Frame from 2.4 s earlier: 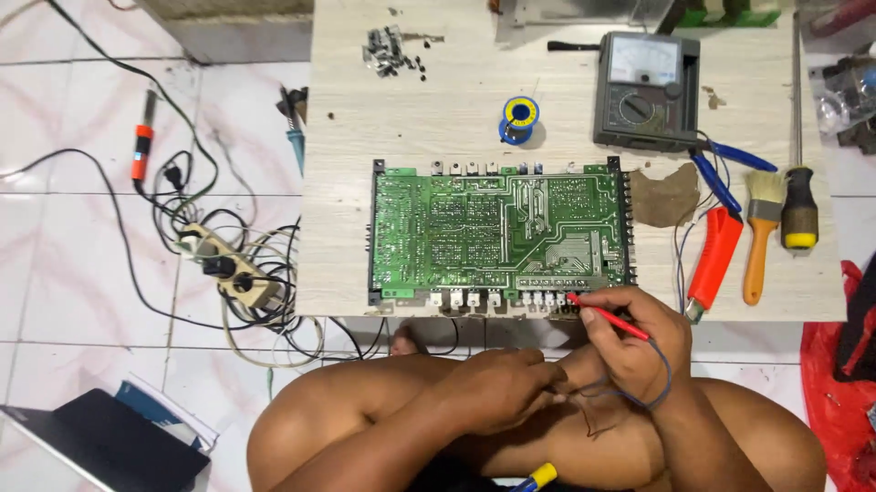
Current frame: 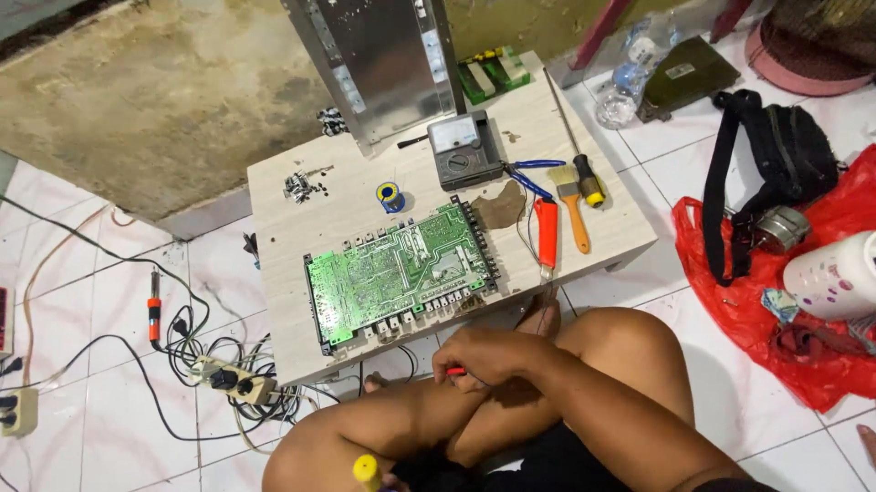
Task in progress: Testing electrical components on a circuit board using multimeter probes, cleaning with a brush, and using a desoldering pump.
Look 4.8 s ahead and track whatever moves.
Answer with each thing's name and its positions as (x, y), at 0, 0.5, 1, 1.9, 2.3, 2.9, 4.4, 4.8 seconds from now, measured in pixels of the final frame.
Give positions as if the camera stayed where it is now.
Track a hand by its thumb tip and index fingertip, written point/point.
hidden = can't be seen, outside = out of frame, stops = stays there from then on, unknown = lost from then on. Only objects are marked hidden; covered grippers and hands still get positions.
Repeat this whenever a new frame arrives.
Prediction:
red multimeter probe: (456, 370) (446, 388) hidden hidden hidden hidden hidden hidden
black multimeter probe: hidden hidden hidden hidden hidden (452, 322) (476, 223) (470, 256)
blue desoldering pump with yellow cap: (375, 480) (415, 418) (449, 365) (520, 187) (522, 182) (535, 175) stops
right hand: (461, 386)/(448, 381) (451, 381)/(434, 374) (479, 400)/(471, 384) (533, 223)/(547, 209) (526, 214)/(539, 200) (442, 334)/(461, 328) (473, 230)/(467, 226) (460, 267)/(454, 260)

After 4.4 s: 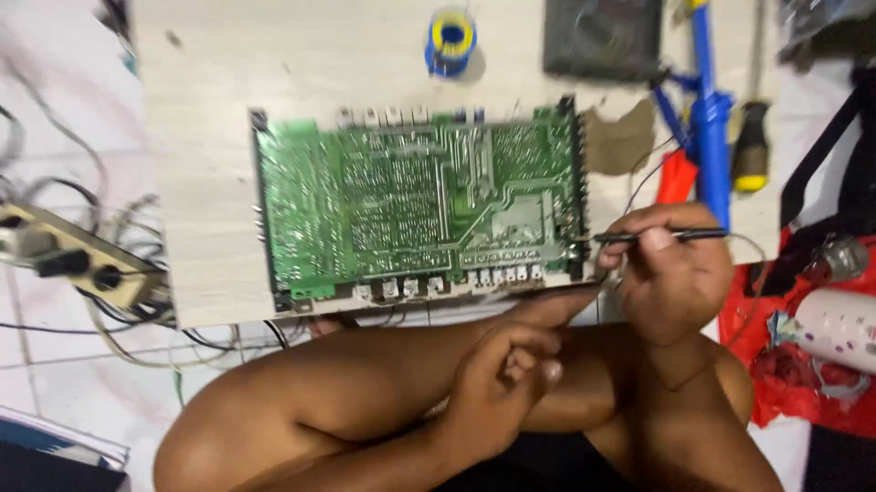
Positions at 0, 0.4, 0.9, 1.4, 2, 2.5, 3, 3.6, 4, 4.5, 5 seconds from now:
black multimeter probe: (664, 235) (607, 269) (585, 287) (576, 288) (575, 285) (567, 285) (562, 287) (551, 292) (558, 292) (570, 288) (536, 293)
left hand: (549, 378)/(550, 341) (504, 316)/(508, 297) (483, 293)/(493, 301) (482, 292)/(493, 298) (481, 289)/(492, 302) (491, 298)/(495, 303) (491, 296)/(499, 301) (490, 296)/(499, 300) (492, 297)/(500, 300) (489, 297)/(498, 304) (480, 296)/(493, 305)
right hand: (651, 243)/(637, 227) (577, 276)/(571, 259) (550, 288)/(550, 274) (539, 287)/(541, 271) (539, 285)/(539, 269) (529, 286)/(531, 270) (525, 289)/(526, 274) (516, 287)/(519, 274) (522, 289)/(527, 276) (529, 288)/(535, 274) (506, 292)/(507, 276)

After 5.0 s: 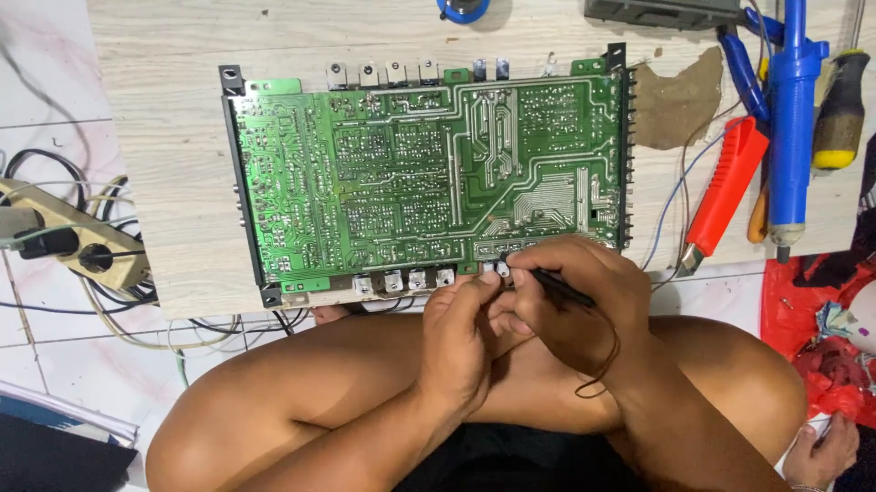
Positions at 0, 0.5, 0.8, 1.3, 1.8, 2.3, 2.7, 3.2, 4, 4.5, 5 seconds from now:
red multimeter probe: hidden hidden hidden hidden hidden hidden hidden hidden (138, 131) (163, 91) (179, 64)
black multimeter probe: (556, 284) (552, 259) (540, 273) (544, 280) (621, 323) (603, 364) (592, 389) hidden hidden (732, 164) (512, 157)
left hand: (489, 281)/(504, 291) (483, 279)/(499, 287) (482, 280)/(501, 287) (478, 284)/(497, 291) (542, 351)/(546, 323) (515, 340)/(506, 323) (538, 380)/(551, 367) (474, 489)/(479, 443) (158, 121)/(75, 27) (102, 17)/outside (179, 75)/(174, 20)
right hand: (519, 282)/(521, 264) (523, 265)/(520, 250) (511, 270)/(512, 260) (513, 279)/(518, 260) (580, 319)/(591, 307) outside (626, 391)/(589, 362) (687, 361)/(667, 337) (722, 187)/(689, 184) (874, 161)/(727, 142) (455, 136)/(457, 114)

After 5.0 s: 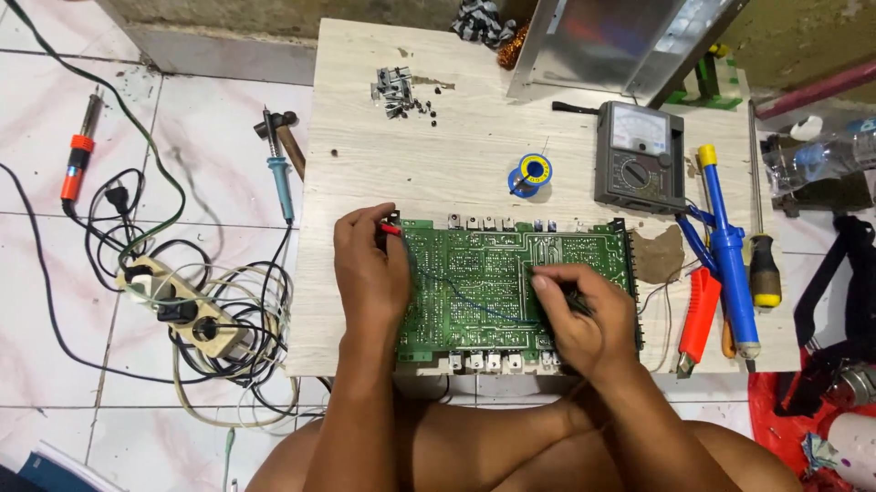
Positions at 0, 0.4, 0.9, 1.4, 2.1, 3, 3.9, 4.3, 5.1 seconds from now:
red multimeter probe: (390, 230) (399, 216) (399, 215) (401, 217) stops
black multimeter probe: (571, 295) (518, 263) (513, 264) (516, 261) (510, 264) (507, 265) (499, 263) (553, 253) (531, 264)
right hand: (537, 281)/(538, 270) (493, 251)/(494, 247) (492, 252)/(488, 249) (495, 252)/(490, 250) (487, 253)/(486, 251) (485, 254)/(481, 252) (479, 254)/(475, 250) (524, 243)/(523, 236) (509, 257)/(505, 252)

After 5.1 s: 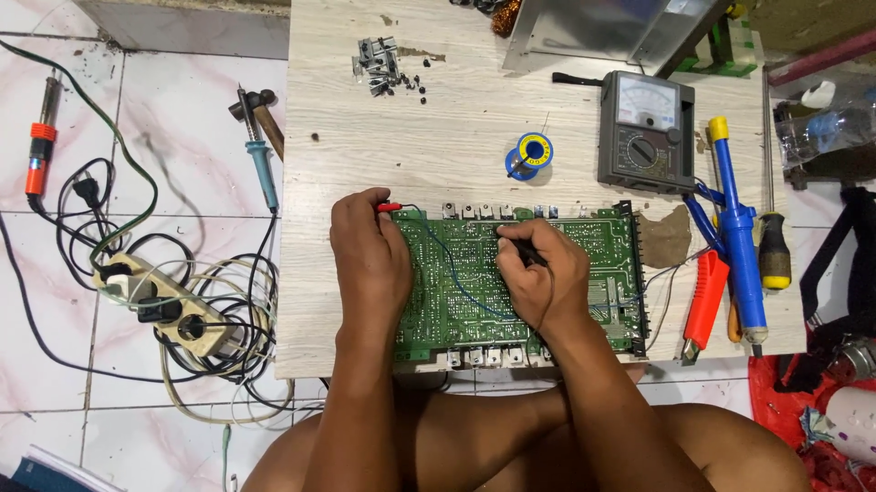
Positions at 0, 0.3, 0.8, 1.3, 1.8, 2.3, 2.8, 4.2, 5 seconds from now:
black multimeter probe: (527, 250) (527, 253) (533, 253) (528, 252) (542, 249) (534, 247) (539, 253) (539, 256) (567, 251)
right hand: (503, 242)/(498, 238) (506, 241)/(500, 236) (509, 243)/(503, 239) (509, 242)/(503, 235) (515, 240)/(509, 235) (516, 252)/(510, 246) (518, 245)/(513, 241) (520, 246)/(512, 242) (535, 240)/(532, 234)

